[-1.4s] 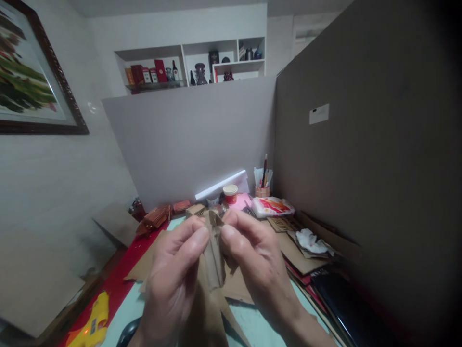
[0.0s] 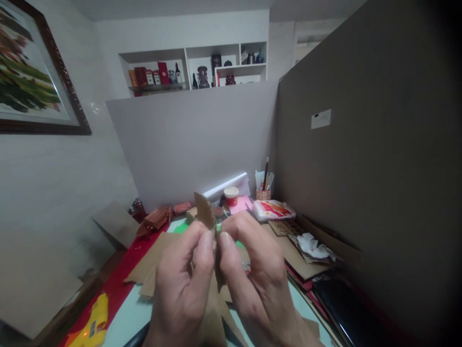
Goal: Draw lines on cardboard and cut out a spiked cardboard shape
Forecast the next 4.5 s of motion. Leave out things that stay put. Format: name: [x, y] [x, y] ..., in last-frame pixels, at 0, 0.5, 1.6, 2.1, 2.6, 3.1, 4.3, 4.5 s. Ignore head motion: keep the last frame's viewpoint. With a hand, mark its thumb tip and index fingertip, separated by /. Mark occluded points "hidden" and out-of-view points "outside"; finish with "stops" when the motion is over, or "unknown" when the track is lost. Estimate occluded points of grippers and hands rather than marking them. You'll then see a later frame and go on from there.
small corrugated cardboard piece: [211, 231] [206, 232] [201, 267] [208, 259] [205, 272] [208, 274] [211, 264] [207, 260]
left hand: [209, 230]/[212, 262] [205, 231]/[209, 269] [202, 244]/[201, 274] [203, 243]/[207, 248] [196, 236]/[203, 249] [208, 228]/[209, 255] [200, 236]/[209, 263] [192, 235]/[207, 262]
right hand: [226, 240]/[224, 270] [226, 236]/[225, 267] [209, 255]/[215, 269] [217, 250]/[214, 252] [215, 249]/[215, 251] [212, 261]/[215, 276] [214, 243]/[229, 275] [215, 243]/[228, 274]

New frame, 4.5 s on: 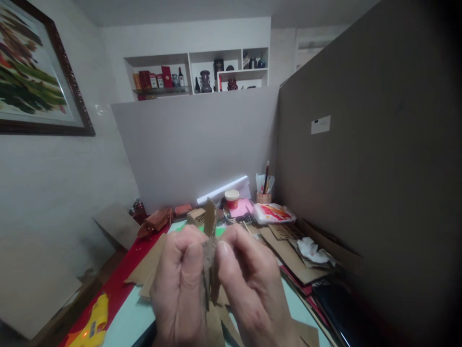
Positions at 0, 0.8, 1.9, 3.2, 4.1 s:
small corrugated cardboard piece: [208, 262] [195, 259] [202, 223] [215, 252] [214, 240]
thin brown paper layer: [216, 270] [213, 255] [276, 296] hidden hidden
left hand: [194, 237]/[208, 263] [172, 220]/[187, 236] [162, 204]/[159, 217] [220, 240]/[213, 211] [213, 220]/[208, 207]
right hand: [216, 245]/[228, 276] [225, 233]/[223, 264] [245, 263]/[253, 278] [231, 226]/[242, 242] [228, 223]/[232, 235]

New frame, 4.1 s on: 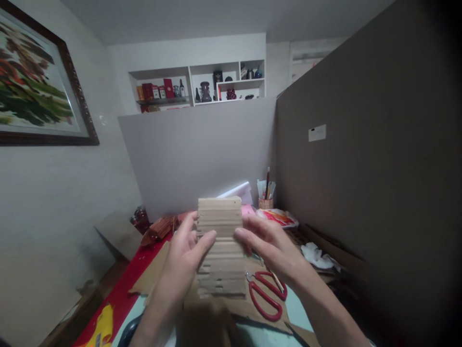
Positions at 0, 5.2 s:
left hand: [219, 227]/[213, 214] [205, 229]/[202, 228]
right hand: [233, 229]/[238, 241] [291, 214]/[287, 217]

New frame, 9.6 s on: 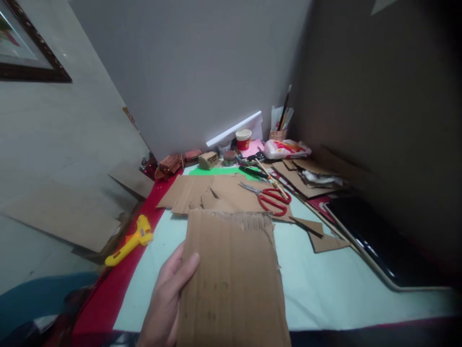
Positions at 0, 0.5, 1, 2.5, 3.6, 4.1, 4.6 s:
cardboard rectangle with a torn edge: [232, 284] [241, 265] [240, 260] [180, 202] [189, 183] [183, 186] [209, 190]
red-handled scissors: [268, 198] [268, 198] [268, 198] [262, 196] hidden hidden [253, 225]
left hand: [202, 251]/[199, 232] [207, 240]/[210, 222] [206, 232]/[203, 214] [180, 208]/[173, 203] [187, 192]/[180, 187] [182, 193]/[176, 188] [206, 197]/[196, 194]

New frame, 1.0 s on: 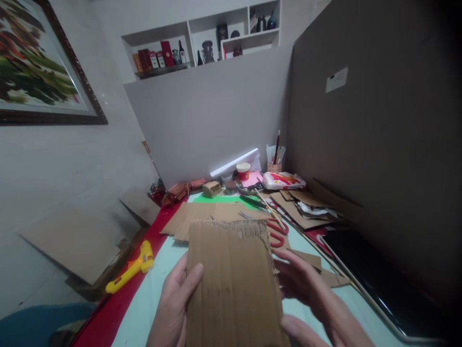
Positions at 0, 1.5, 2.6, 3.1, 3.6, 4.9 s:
cardboard rectangle with a torn edge: [233, 287] [183, 227] [192, 210] [187, 212] [209, 217] [211, 220]
red-handled scissors: [273, 229] [259, 225] hidden hidden [247, 252] [247, 257]
left hand: [203, 256]/[203, 240] [183, 233]/[177, 228] [190, 218]/[185, 213] [186, 219]/[181, 214] [207, 223]/[198, 221] [208, 228]/[200, 225]
right hand: [277, 300]/[272, 252] [262, 231]/[259, 223] unknown

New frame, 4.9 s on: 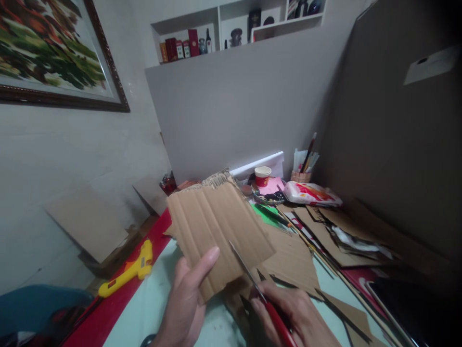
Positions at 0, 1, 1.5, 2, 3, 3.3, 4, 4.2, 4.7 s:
cardboard rectangle with a torn edge: [220, 234] [221, 245] [222, 250] [213, 252] [201, 262] [198, 259] [197, 262] [196, 261] [196, 256]
red-handled scissors: [265, 301] [260, 300] [260, 306] [255, 311] [243, 322] [239, 317] [237, 318] [237, 318] [241, 317]
left hand: [216, 246]/[206, 237] [217, 247]/[201, 233] [216, 249]/[203, 234] [207, 254]/[195, 240] [201, 269]/[179, 244] [200, 265]/[178, 242] [197, 266]/[182, 242] [196, 266]/[179, 240] [207, 279]/[196, 251]
right hand: [252, 296]/[256, 325] [245, 297]/[261, 322] [239, 317]/[252, 323] unknown

